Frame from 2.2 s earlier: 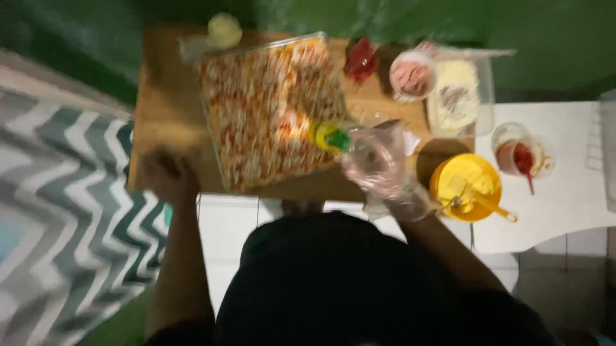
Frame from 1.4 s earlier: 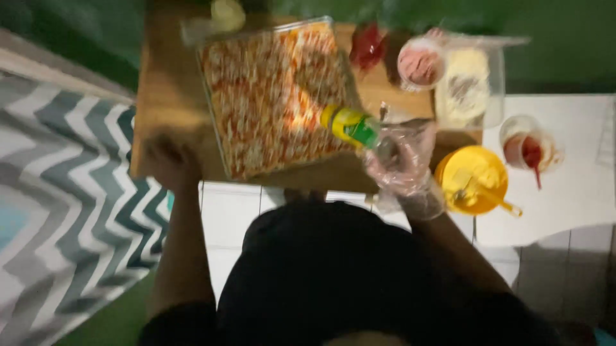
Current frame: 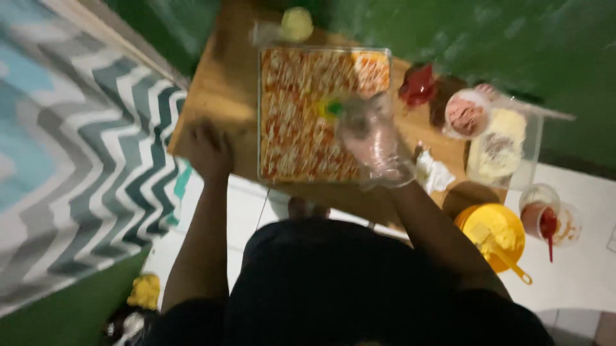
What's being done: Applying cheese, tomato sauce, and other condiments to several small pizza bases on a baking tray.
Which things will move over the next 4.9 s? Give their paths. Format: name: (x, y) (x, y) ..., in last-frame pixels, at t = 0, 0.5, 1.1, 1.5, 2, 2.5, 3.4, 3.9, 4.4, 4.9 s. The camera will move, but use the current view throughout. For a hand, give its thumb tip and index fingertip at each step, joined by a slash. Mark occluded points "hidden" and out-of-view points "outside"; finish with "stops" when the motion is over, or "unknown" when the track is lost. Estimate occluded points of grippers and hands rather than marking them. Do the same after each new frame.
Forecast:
yellow and green seasoning shaker: (338, 109) (345, 94) (337, 105) (380, 87) (443, 73) (346, 96) (340, 89) (336, 111) (340, 145) (336, 157)
right hand: (328, 128)/(340, 104) (348, 116)/(352, 97) (353, 109)/(360, 88) (410, 99)/(391, 93) (461, 79)/(437, 66) (343, 107)/(360, 94) (335, 89)/(349, 91) (332, 116)/(345, 101) (342, 147)/(350, 134) (330, 163)/(346, 145)

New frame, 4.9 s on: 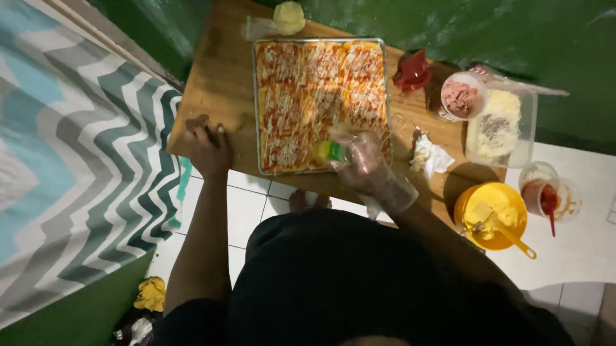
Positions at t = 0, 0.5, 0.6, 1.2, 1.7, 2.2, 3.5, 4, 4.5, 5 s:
yellow and green seasoning shaker: (335, 151) (350, 132) (348, 141) (339, 139) (294, 144) (283, 142) (270, 108) (270, 92) (276, 107) (276, 101)
left hand: (222, 129)/(204, 121) (251, 154)/(246, 150) (253, 157)/(251, 154) (255, 161)/(254, 157) (255, 164)/(258, 158) (254, 166)/(255, 155) stops
right hand: (329, 157)/(344, 137) (357, 147)/(376, 125) (355, 150)/(371, 131) (338, 147)/(357, 130) (292, 160)/(299, 142) (283, 159)/(287, 144) (271, 115)/(273, 90) (272, 102)/(264, 92) (269, 110)/(260, 94) (269, 108)/(258, 96)

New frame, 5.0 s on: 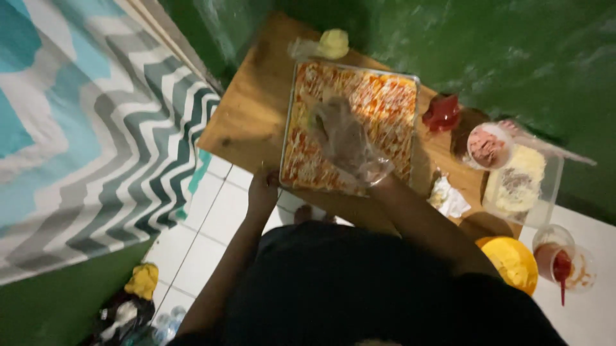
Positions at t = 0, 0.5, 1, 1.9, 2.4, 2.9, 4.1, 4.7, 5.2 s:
yellow and green seasoning shaker: (316, 121) (315, 122) (309, 144) (308, 167) (307, 171) (301, 158) (328, 154) (380, 126) (321, 161)
right hand: (308, 126)/(301, 114) (312, 121)/(319, 107) (315, 153)/(315, 137) (308, 176)/(312, 161) (315, 184)/(301, 177) (312, 171)/(307, 158) (344, 155)/(342, 144) (413, 116)/(385, 117) (322, 175)/(336, 152)

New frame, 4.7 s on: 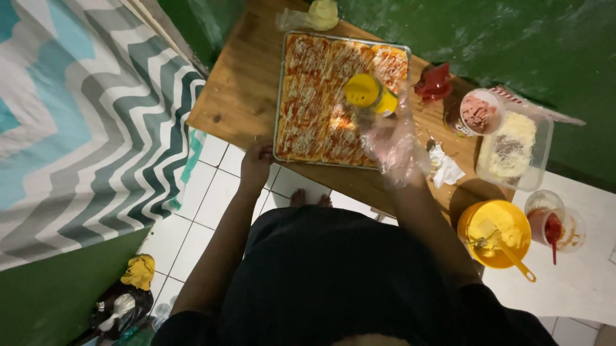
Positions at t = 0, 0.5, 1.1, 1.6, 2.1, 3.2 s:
yellow and green seasoning shaker: (373, 97) (314, 133) (309, 131) (316, 137) (311, 127) (359, 143)
right hand: (406, 84)/(378, 88) (315, 149)/(329, 123) (295, 140)/(309, 133) (298, 143)/(305, 140) (304, 143)/(305, 138) (349, 147)/(364, 125)

